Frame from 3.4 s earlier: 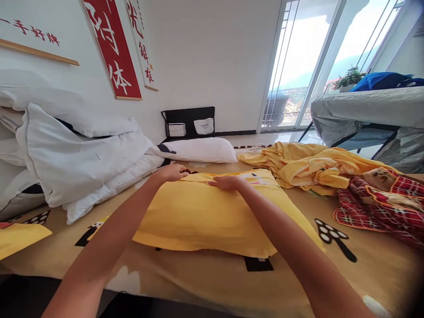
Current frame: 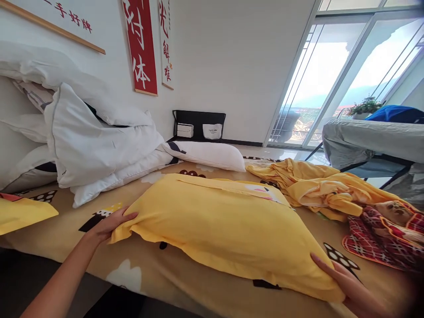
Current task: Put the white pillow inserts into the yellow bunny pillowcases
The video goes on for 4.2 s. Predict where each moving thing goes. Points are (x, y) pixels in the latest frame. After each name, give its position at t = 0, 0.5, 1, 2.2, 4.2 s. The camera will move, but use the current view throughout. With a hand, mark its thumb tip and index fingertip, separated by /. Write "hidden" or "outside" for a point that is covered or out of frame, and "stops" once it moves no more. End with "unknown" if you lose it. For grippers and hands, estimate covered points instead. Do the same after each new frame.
pillow in yellow bunny pillowcase: (225, 225) (223, 217) (220, 209) (216, 235) (215, 246)

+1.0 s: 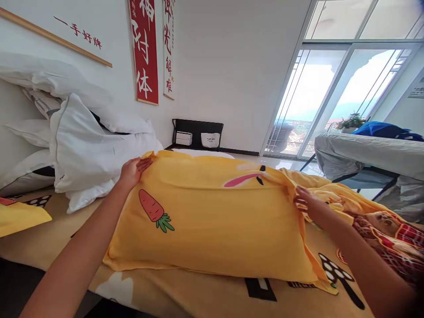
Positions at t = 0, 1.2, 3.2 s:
pillow in yellow bunny pillowcase: (215, 216) (211, 242) (210, 255)
left hand: (141, 162)/(146, 160) (129, 224)/(131, 217) unknown
right hand: (296, 189)/(286, 191) (306, 262)/(300, 241) (237, 235)/(232, 214)

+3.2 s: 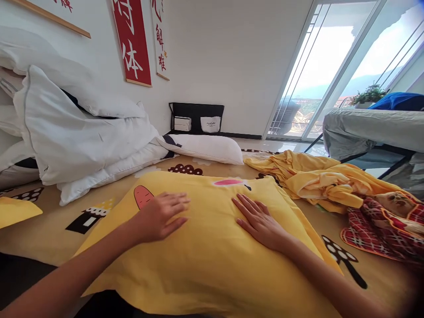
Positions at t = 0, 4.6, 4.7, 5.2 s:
pillow in yellow bunny pillowcase: (209, 243) (223, 201) (223, 201) (252, 201)
right hand: (238, 223)/(233, 202) (385, 133)/(369, 142) (383, 133)/(367, 142) outside

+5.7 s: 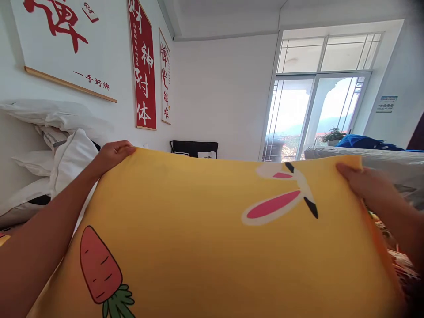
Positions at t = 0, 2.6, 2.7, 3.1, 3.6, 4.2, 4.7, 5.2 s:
pillow in yellow bunny pillowcase: (215, 243) (220, 265) (220, 268) (215, 265) (213, 269) (212, 267) (210, 264) (212, 267)
left hand: (135, 147)/(133, 153) (144, 233)/(144, 242) (150, 228)/(148, 237) (136, 211)/(133, 212) (134, 228)/(135, 226) (180, 218)/(177, 210) (206, 253)/(213, 234) (130, 260)/(128, 249)

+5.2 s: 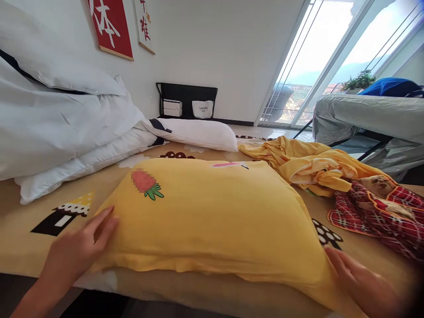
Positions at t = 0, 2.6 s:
pillow in yellow bunny pillowcase: (212, 221) (214, 195)
left hand: (116, 221)/(115, 208) (93, 204)/(101, 192)
right hand: (322, 247)/(316, 242) (296, 209)/(294, 199)

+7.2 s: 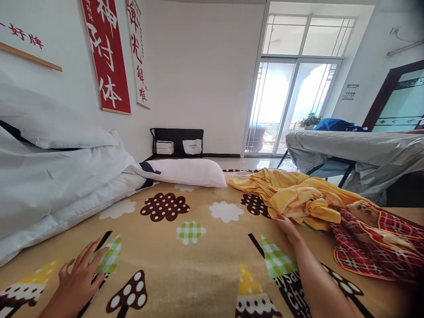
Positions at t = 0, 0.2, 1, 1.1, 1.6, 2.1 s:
empty yellow bunny pillowcase: (305, 203) (301, 202) hidden hidden outside outside

